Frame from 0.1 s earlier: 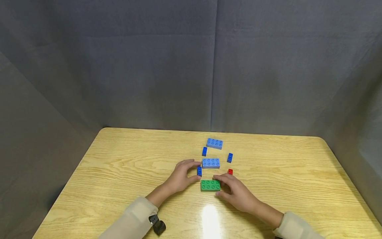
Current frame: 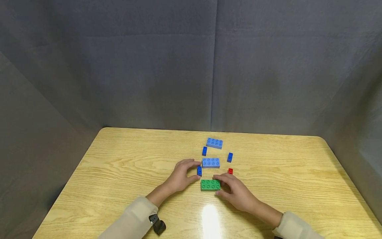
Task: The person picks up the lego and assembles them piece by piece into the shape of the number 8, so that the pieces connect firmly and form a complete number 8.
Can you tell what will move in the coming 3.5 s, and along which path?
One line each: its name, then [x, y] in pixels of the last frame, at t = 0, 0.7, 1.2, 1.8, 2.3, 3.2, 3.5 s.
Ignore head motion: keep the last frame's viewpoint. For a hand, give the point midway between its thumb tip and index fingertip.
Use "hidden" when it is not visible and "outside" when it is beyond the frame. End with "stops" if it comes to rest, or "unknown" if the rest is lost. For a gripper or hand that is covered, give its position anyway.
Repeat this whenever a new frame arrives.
small dark blue lego brick: [199, 171] [199, 171] [199, 170] [202, 176] [203, 181] stops
left hand: [201, 166] [201, 166] [202, 167] [204, 173] [206, 179] stops

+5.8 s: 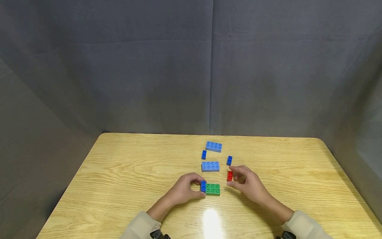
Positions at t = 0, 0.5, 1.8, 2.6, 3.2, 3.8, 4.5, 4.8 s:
small red lego brick: [230, 176] [230, 176] [231, 174] [224, 180] [219, 186] stops
right hand: [226, 172] [227, 173] [229, 171] [221, 176] [217, 182] stops

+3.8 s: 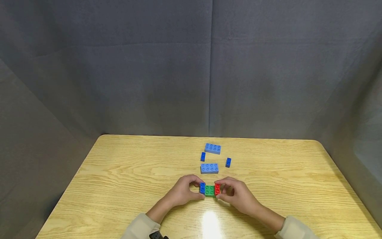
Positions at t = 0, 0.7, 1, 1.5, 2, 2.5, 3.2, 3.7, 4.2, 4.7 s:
left hand: [205, 187] [205, 187] [205, 187] [205, 187] [205, 187] [205, 187] [205, 186] [204, 176] [203, 161] [208, 162]

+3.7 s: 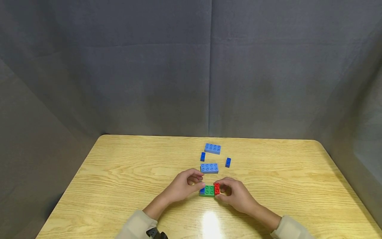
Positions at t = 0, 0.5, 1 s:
left hand: [204, 176] [203, 161] [207, 162]

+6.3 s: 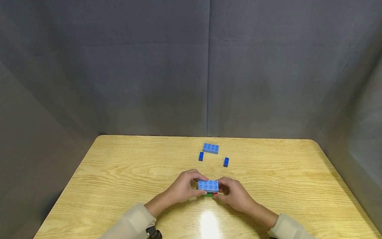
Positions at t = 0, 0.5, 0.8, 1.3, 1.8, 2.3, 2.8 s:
right hand: [212, 188] [213, 188] [213, 187] [223, 159] [225, 155] [224, 159] [224, 159]

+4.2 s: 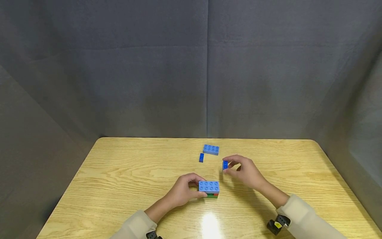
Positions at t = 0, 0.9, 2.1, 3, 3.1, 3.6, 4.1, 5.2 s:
small dark blue lego brick: [225, 165] [219, 179] [217, 184] stops
left hand: [206, 185] [206, 185] [206, 185] [206, 185] [206, 185] [206, 185] [198, 167] [201, 149]
right hand: [222, 163] [216, 176] [214, 181] stops

